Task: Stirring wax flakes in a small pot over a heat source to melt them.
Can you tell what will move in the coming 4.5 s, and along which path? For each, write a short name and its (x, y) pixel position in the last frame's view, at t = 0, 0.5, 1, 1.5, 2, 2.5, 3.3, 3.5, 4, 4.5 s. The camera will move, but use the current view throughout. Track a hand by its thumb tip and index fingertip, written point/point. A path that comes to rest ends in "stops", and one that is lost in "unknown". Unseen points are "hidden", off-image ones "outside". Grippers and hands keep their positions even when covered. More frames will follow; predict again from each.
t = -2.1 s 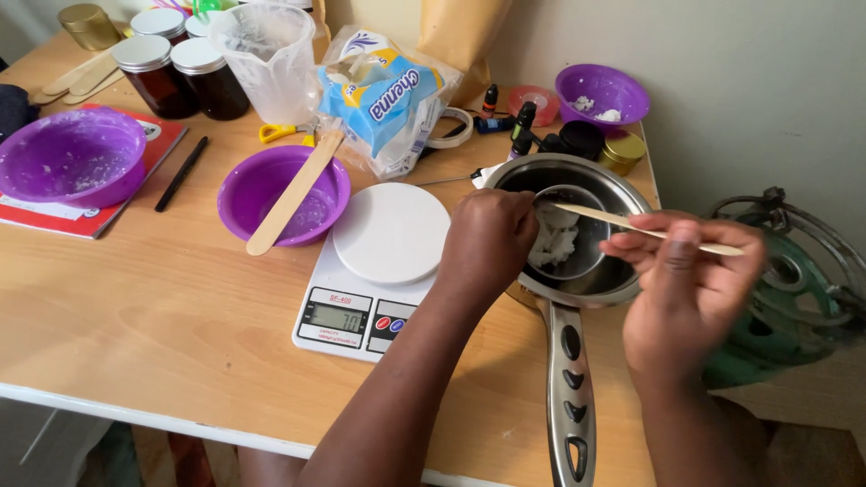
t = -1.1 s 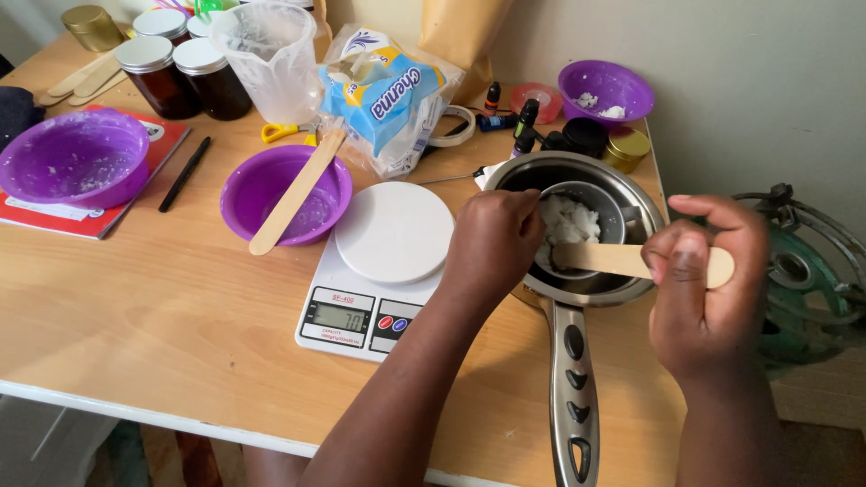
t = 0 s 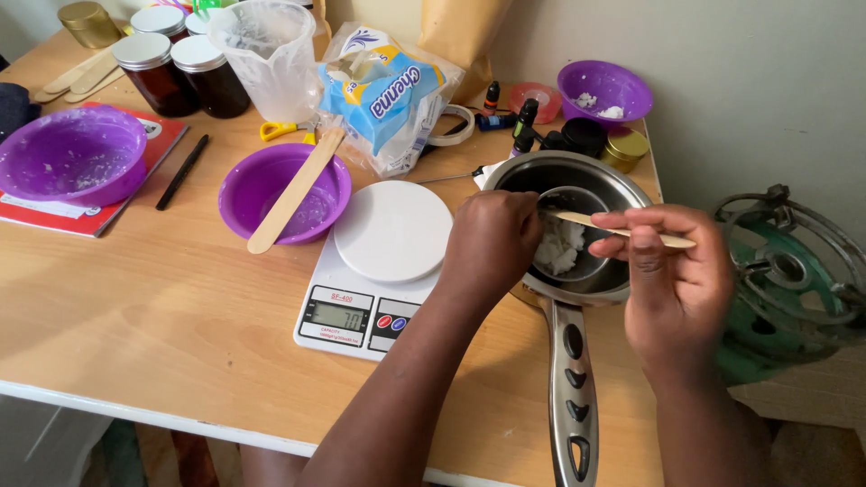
wooden stirring stick: (622, 229) (640, 241) (684, 225) (654, 225) (676, 248) (676, 282) (676, 282) (676, 282) (676, 282) (628, 214)
small metal melting pot with wax flakes: (571, 231) (572, 235) (574, 215) (564, 202) (576, 222) (589, 236) (582, 243) (584, 241) (565, 215) (576, 216)
left hand: (520, 218)/(509, 232) (521, 215)/(510, 232) (543, 186)/(532, 193) (537, 193)/(538, 150) (548, 209)/(535, 186) (553, 201)/(542, 209) (574, 208)/(578, 198) (583, 205)/(573, 206) (537, 180)/(529, 182) (549, 185)/(571, 181)
right hand: (643, 233)/(636, 223) (666, 233)/(666, 236) (690, 215)/(696, 216) (605, 217)/(641, 198) (620, 231)/(623, 213) (621, 231)/(630, 195) (612, 219)/(621, 197) (610, 218)/(623, 195) (751, 206)/(666, 190) (664, 220)/(661, 201)

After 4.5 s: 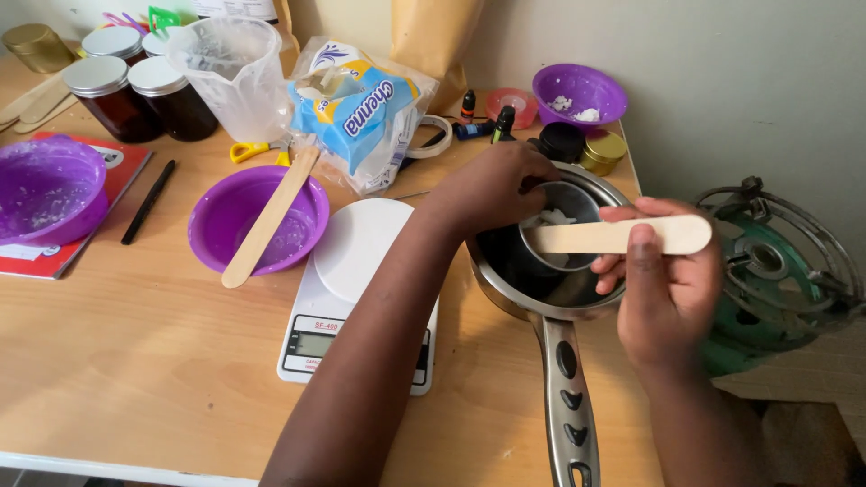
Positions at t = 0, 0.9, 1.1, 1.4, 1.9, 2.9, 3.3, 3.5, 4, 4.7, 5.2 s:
wooden stirring stick: (617, 237) (610, 240) (607, 249) (662, 243) (628, 259) (654, 244) (608, 229) (608, 232) (625, 246) (652, 267) (648, 275)
left hand: (532, 196)/(553, 190) (546, 200)/(554, 203) (551, 200)/(566, 201) (546, 202)/(543, 208) (541, 196)/(564, 193) (536, 191)/(546, 193) (535, 188)/(543, 188) (533, 187)/(536, 191) (541, 189)/(547, 196) (541, 190)/(552, 190) (539, 191)/(555, 189)
right hand: (651, 232)/(647, 212) (642, 240)/(623, 238) (635, 245)/(616, 245) (718, 235)/(704, 234) (636, 249)/(625, 249) (689, 250)/(675, 244) (629, 232)/(630, 202) (630, 232)/(614, 216) (679, 230)/(651, 230) (711, 241)/(721, 242) (682, 248)/(704, 256)

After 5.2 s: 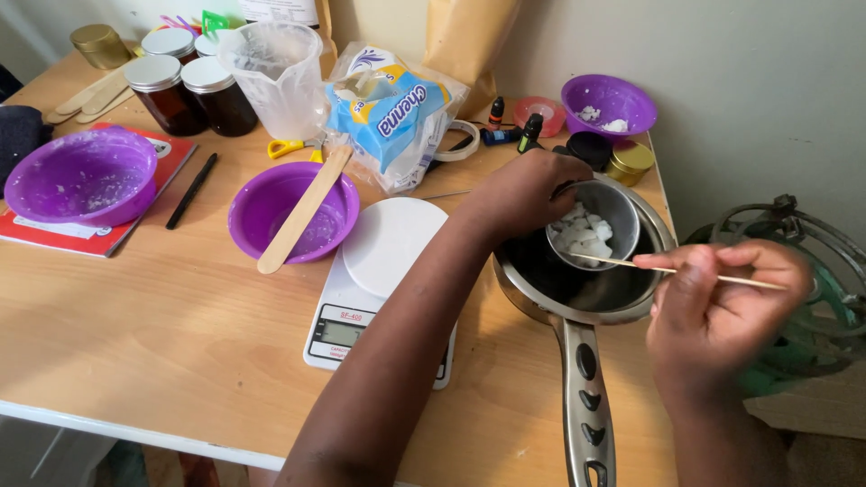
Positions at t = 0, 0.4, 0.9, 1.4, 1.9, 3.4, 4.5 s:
wooden stirring stick: (674, 271) (686, 270) (658, 266) (692, 263) (649, 266) (665, 269) (665, 263)
small metal melting pot with wax flakes: (591, 225) (584, 227) (589, 230) (597, 239) (593, 235) (589, 237) (591, 243)
left hand: (566, 195)/(581, 194) (562, 194)/(574, 197) (566, 198)/(574, 199) (574, 205)/(592, 208) (569, 201)/(570, 206) (568, 202)/(570, 207) (571, 207)/(574, 217)
right hand: (708, 252)/(731, 261) (722, 250)/(741, 256) (662, 256)/(688, 254) (730, 249)/(742, 260) (651, 250)/(668, 256) (703, 271)/(705, 251) (674, 257)/(696, 259)

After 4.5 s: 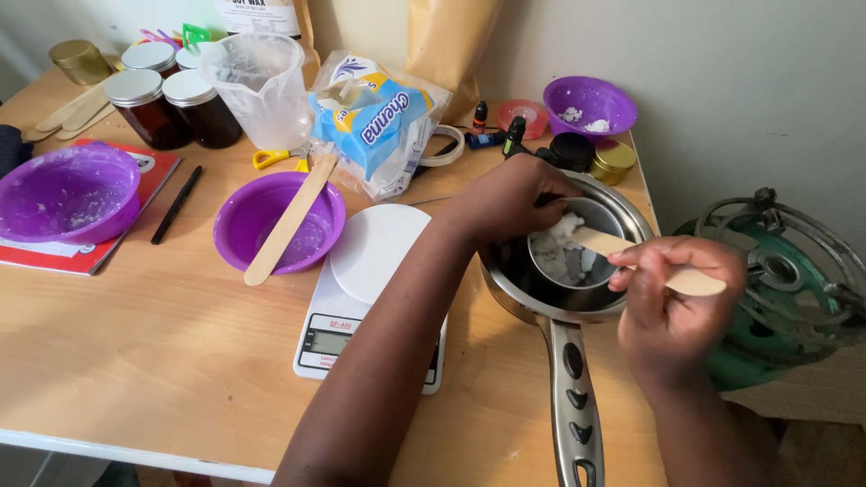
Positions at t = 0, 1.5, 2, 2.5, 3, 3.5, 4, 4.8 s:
wooden stirring stick: (644, 260) (651, 270) (624, 266) (675, 262) (623, 251) (671, 252) (625, 249) (615, 251)
left hand: (554, 208)/(557, 217) (549, 205)/(556, 210) (548, 203)/(540, 205) (557, 207)/(579, 214) (553, 207)/(573, 215) (548, 204)/(562, 214) (553, 205)/(558, 211) (542, 197)/(534, 199)
right hand: (653, 254)/(673, 254) (691, 257)/(696, 260) (613, 261)/(613, 257) (713, 268)/(708, 268) (643, 251)/(637, 251) (753, 251)/(734, 246) (664, 240)/(659, 235) (629, 269)/(618, 265)

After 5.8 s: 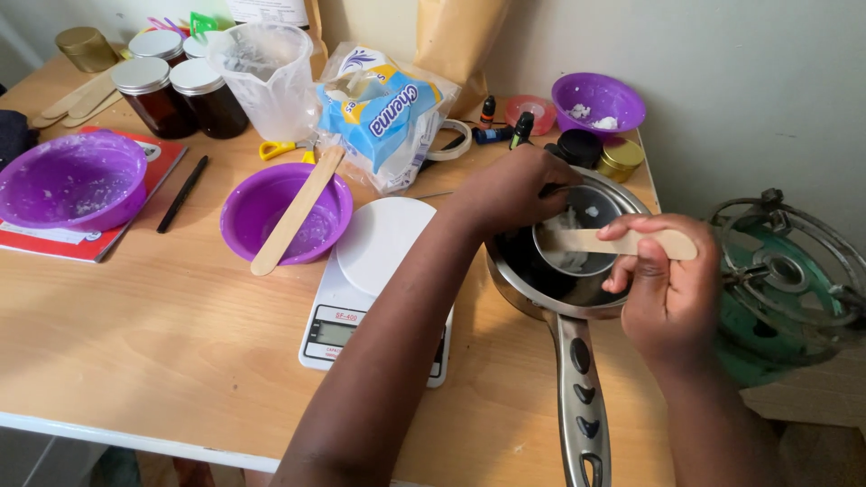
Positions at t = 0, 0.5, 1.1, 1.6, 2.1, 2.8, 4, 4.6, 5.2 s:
wooden stirring stick: (620, 242) (655, 253) (631, 246) (638, 260) (629, 263) (608, 263) (656, 257) (598, 280) (619, 276)
left hand: (556, 196)/(548, 198) (556, 197)/(557, 203) (557, 196)/(555, 200) (558, 193)/(551, 197) (550, 193)/(554, 198) (554, 194)/(550, 200) (555, 192)/(551, 197) (548, 190)/(540, 189) (555, 191)/(570, 191)
right hand: (652, 242)/(645, 233) (697, 268)/(687, 254) (658, 263)/(646, 262) (691, 260)/(669, 260) (658, 260)/(651, 258) (621, 283)/(615, 277) (724, 265)/(712, 253) (612, 299)/(582, 280) (615, 298)/(626, 297)

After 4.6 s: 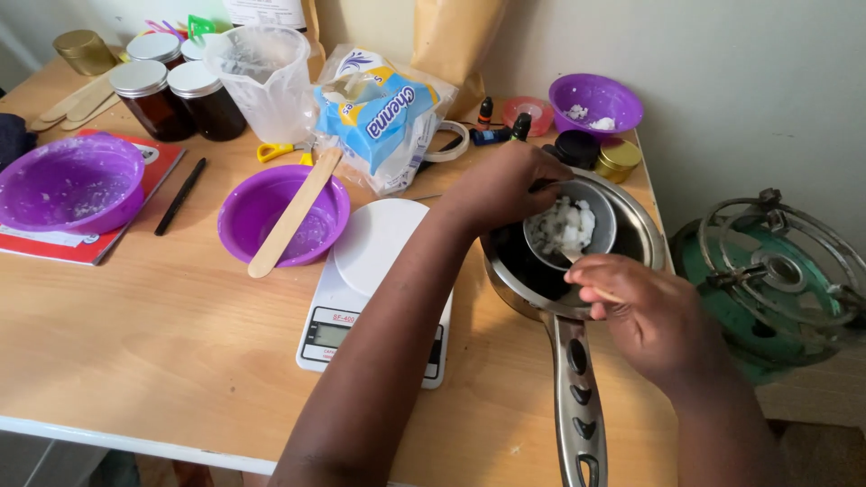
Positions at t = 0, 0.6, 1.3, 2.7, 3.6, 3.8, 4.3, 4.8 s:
wooden stirring stick: (595, 280) (616, 276) (645, 251) (615, 266) (621, 256) (665, 254) (637, 256) (655, 272)
small metal melting pot with wax flakes: (568, 225) (571, 226) (577, 227) (575, 225) (576, 224) (578, 227) (585, 232) (578, 229)
left hand: (545, 190)/(537, 189) (553, 192)/(567, 191) (556, 193)/(550, 197) (552, 192)/(549, 194) (553, 190)/(541, 192) (556, 191)/(548, 196) (562, 197)/(556, 203) (556, 194)/(549, 198)
right hand: (610, 299)/(579, 280) (612, 299)/(623, 298) (653, 254)/(654, 261) (642, 271)/(616, 263) (655, 272)/(631, 273) (723, 273)/(691, 258) (699, 255)/(660, 259) (752, 271)/(722, 272)

